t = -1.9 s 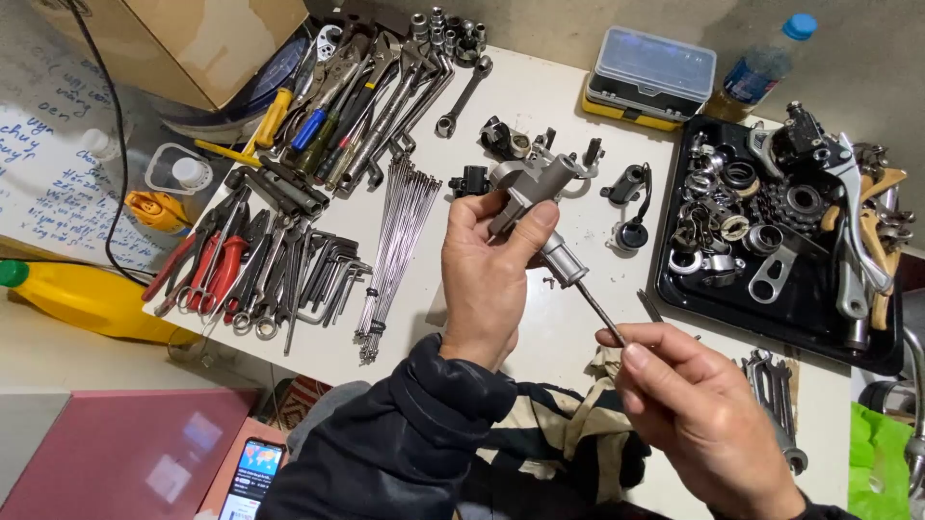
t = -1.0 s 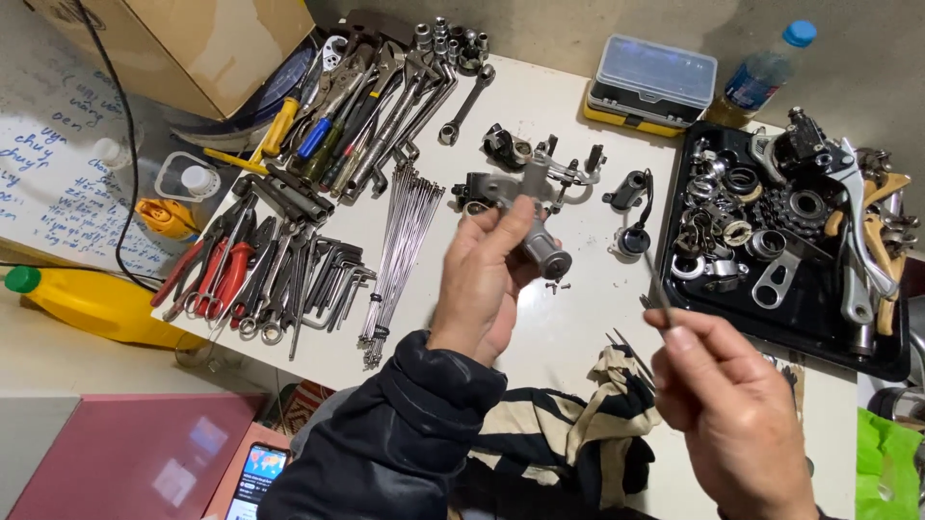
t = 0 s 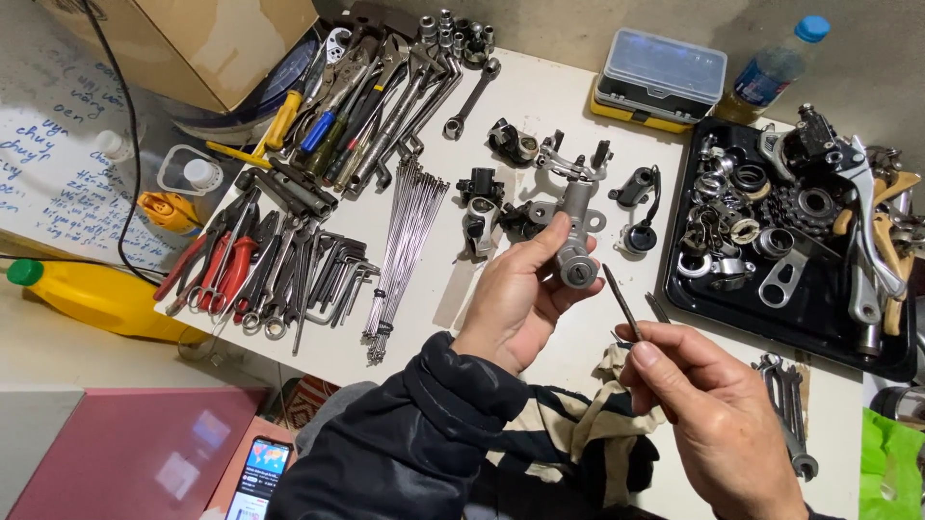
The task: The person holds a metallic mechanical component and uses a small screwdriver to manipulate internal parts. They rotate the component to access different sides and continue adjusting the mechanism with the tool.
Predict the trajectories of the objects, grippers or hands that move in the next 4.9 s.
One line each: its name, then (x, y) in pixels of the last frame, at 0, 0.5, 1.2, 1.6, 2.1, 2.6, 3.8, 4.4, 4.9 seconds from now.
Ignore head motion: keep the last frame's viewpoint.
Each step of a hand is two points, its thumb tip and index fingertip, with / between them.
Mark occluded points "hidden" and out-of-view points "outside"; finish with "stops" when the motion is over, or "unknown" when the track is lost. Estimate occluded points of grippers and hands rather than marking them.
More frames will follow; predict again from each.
silver metal ignition lock housing: (572, 231) (585, 264) (582, 297) (568, 259) (606, 281) (628, 299) (622, 306) (620, 303) (607, 291)
orange-handled flat screwdriver: (640, 341) (701, 320) (708, 324) (749, 343) (708, 348) (703, 351) (709, 340) (709, 340) (711, 322)
left hand: (564, 217)/(583, 228) (595, 290)/(561, 255) (557, 318)/(562, 292) (563, 252)/(574, 256) (599, 268)/(612, 276) (615, 279)/(631, 295) (616, 291)/(640, 308) (613, 288)/(635, 303) (598, 275)/(619, 288)
right hand: (640, 354)/(616, 337) (703, 331)/(684, 311) (709, 340)/(692, 316) (691, 344)/(691, 334) (635, 350)/(642, 323) (635, 346)/(638, 311) (652, 343)/(652, 316) (650, 347)/(651, 316) (708, 321)/(670, 313)

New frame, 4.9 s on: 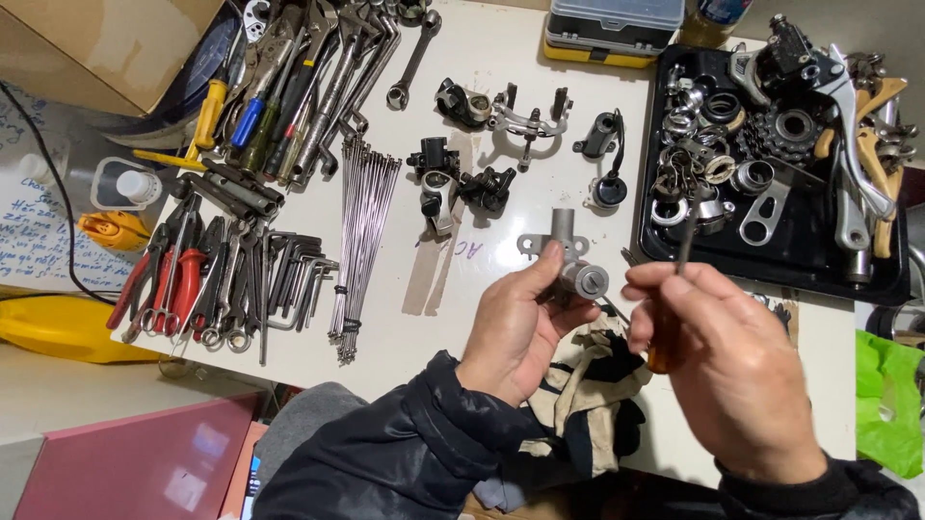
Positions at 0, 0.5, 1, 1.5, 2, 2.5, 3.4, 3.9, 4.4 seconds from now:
orange-handled flat screwdriver: (678, 282) (751, 300) (761, 352) (764, 368) (731, 349) (793, 351) (775, 353) (777, 312) (693, 356)
left hand: (556, 244)/(581, 254) (554, 245)/(578, 261) (560, 252)/(580, 260) (560, 253)/(581, 261) (564, 257)/(590, 274) (564, 256)/(592, 271) (566, 257)/(596, 262) (565, 257)/(588, 263) (563, 256)/(592, 275)
right hand: (674, 281)/(634, 277) (715, 298)/(705, 273) (725, 335)/(732, 308) (755, 365)/(765, 331) (699, 358)/(678, 309) (778, 328)/(756, 295) (753, 331)/(740, 302) (775, 294)/(750, 284) (654, 338)/(642, 311)

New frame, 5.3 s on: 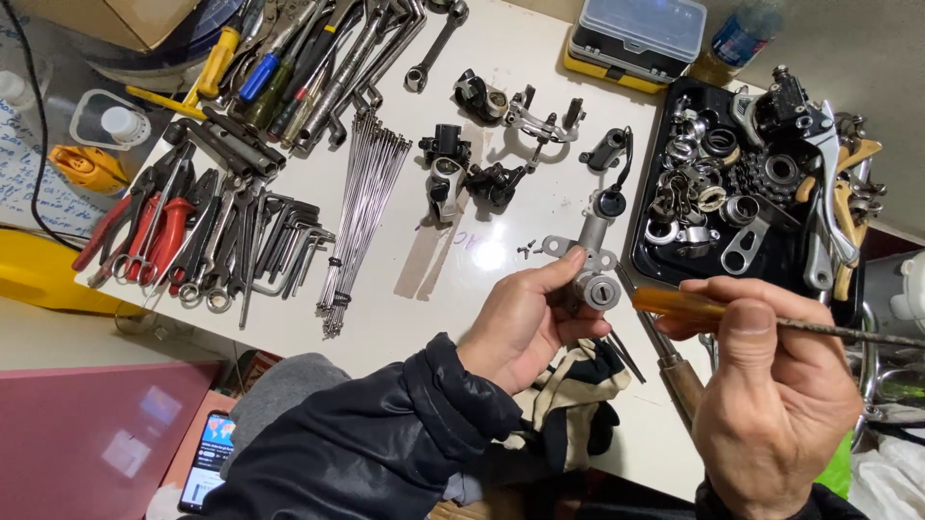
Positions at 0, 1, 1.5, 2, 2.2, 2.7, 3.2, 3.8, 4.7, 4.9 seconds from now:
silver metal ignition lock housing: (591, 263) (582, 256) (587, 258) (581, 258) (577, 257) (580, 262) (584, 260) (583, 259) (611, 241) (602, 221)
orange-handled flat screwdriver: (759, 319) (755, 293) (758, 293) (727, 327) (751, 340) (752, 358) (779, 321) (749, 289) (675, 283) (708, 302)
left hand: (579, 252)/(600, 269) (574, 241)/(594, 258) (576, 240)/(598, 259) (575, 243)/(592, 266) (573, 242)/(587, 267) (576, 245)/(595, 265) (576, 246)/(599, 264) (574, 243)/(594, 257) (616, 270)/(586, 216) (609, 258)/(578, 202)
right hand: (749, 296)/(716, 292) (760, 277)/(696, 290) (724, 283)/(714, 270) (647, 315)/(679, 286) (680, 319)/(725, 299) (680, 333)/(726, 312) (700, 303)/(741, 285) (707, 295)/(695, 275) (620, 320)/(618, 294) (703, 287)/(664, 294)

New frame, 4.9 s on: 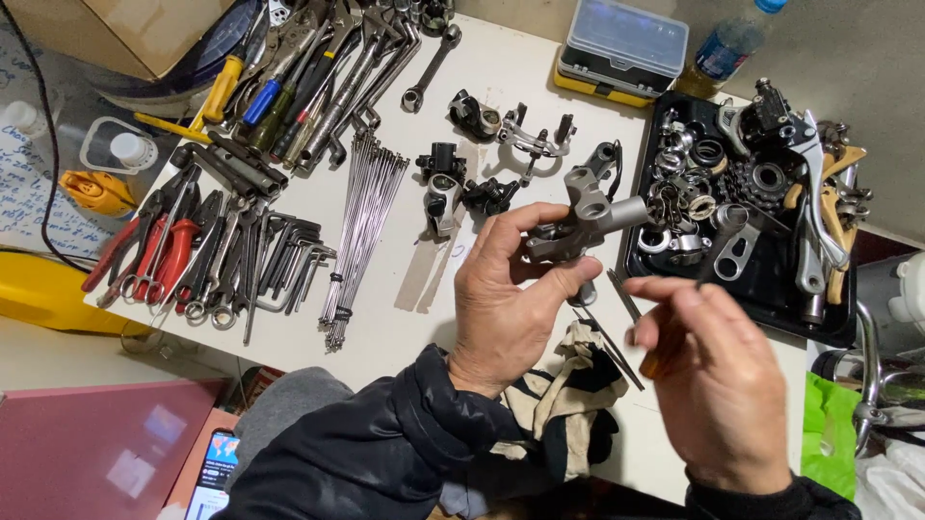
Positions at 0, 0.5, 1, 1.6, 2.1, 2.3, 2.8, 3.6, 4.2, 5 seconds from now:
silver metal ignition lock housing: (585, 231) (586, 228) (573, 230) (562, 239) (574, 246) (603, 247) (615, 293) (619, 299) (615, 297) (615, 305)
orange-handled flat screwdriver: (691, 306) (741, 305) (740, 310) (736, 302) (739, 298) (744, 304) (688, 317) (686, 321) (687, 321) (722, 322)
left hand: (593, 266)/(561, 214) (596, 265)/(564, 212) (583, 252)/(548, 211) (548, 228)/(555, 232) (582, 264)/(557, 221) (601, 284)/(594, 229) (616, 314)/(626, 251) (605, 315)/(627, 263) (616, 322)/(620, 256) (638, 335)/(613, 281)
right hand: (685, 293)/(649, 300) (731, 306)/(723, 270) (733, 300)/(724, 280) (725, 290)/(693, 288) (731, 280)/(697, 304) (694, 290)/(688, 281) (648, 306)/(652, 280) (647, 310)/(648, 293) (644, 312)/(641, 302) (662, 317)/(645, 309)

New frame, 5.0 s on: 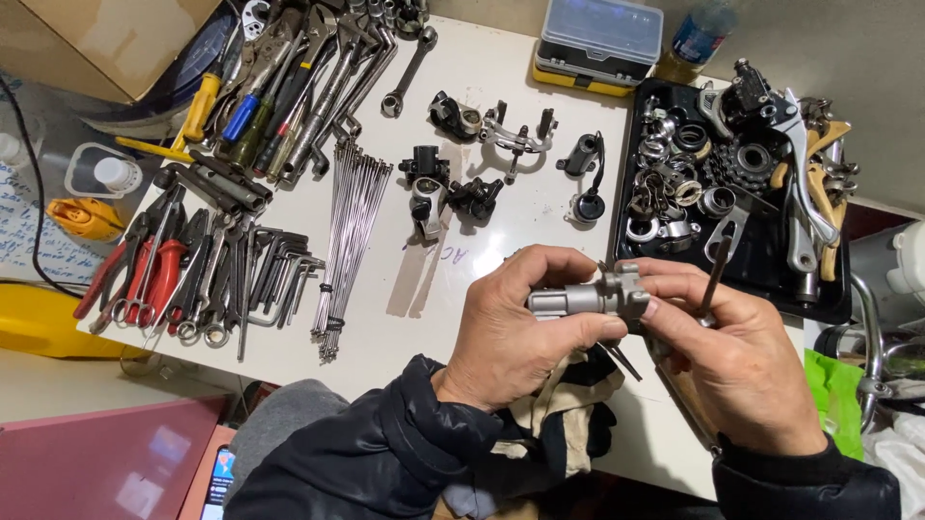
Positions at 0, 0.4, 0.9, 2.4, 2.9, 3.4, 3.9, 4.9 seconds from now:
orange-handled flat screwdriver: (705, 308) (711, 302) (703, 311) (646, 309) stops
left hand: (620, 327)/(592, 274) (619, 316)/(575, 271) (613, 309)/(560, 262) (631, 331)/(613, 296) (628, 325)/(607, 290) (620, 316)/(600, 283) (631, 329)/(613, 295) (619, 312)/(594, 281)
right hand: (646, 306)/(629, 300) (645, 299)/(633, 283) (639, 312)/(627, 296) (601, 345)/(605, 323) (606, 334)/(614, 309) (605, 343)/(608, 310) (600, 334)/(608, 313) (601, 341)/(605, 312)

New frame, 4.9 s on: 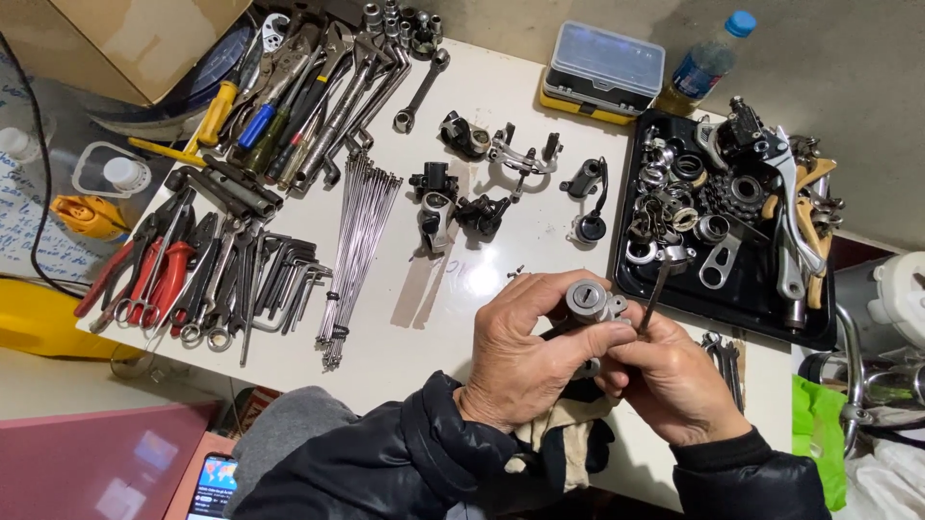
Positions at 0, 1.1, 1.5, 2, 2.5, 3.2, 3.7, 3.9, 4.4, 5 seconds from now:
silver metal ignition lock housing: (588, 309) (567, 291) (569, 291) (571, 291) (577, 295) stops
orange-handled flat screwdriver: (643, 326) (651, 325) (650, 327) (651, 323) (657, 337) (649, 349) (655, 337) (648, 341) (644, 336) (655, 340)
left hand: (627, 326)/(605, 296) (565, 272)/(546, 244) (568, 276)/(546, 245) (569, 277)/(553, 245) (575, 280)/(561, 251) (571, 277)/(563, 249) (572, 281)/(562, 252) (571, 280)/(560, 254) (573, 286)/(564, 257) (575, 284)/(570, 255)
right hand: (602, 356)/(608, 328) (599, 309)/(593, 316) (601, 314)/(594, 318) (597, 312)/(593, 318) (600, 318)/(596, 330) (597, 322)/(598, 321) (591, 323)/(593, 319) (596, 327)/(596, 319) (591, 334)/(592, 342) (597, 329)/(600, 337)

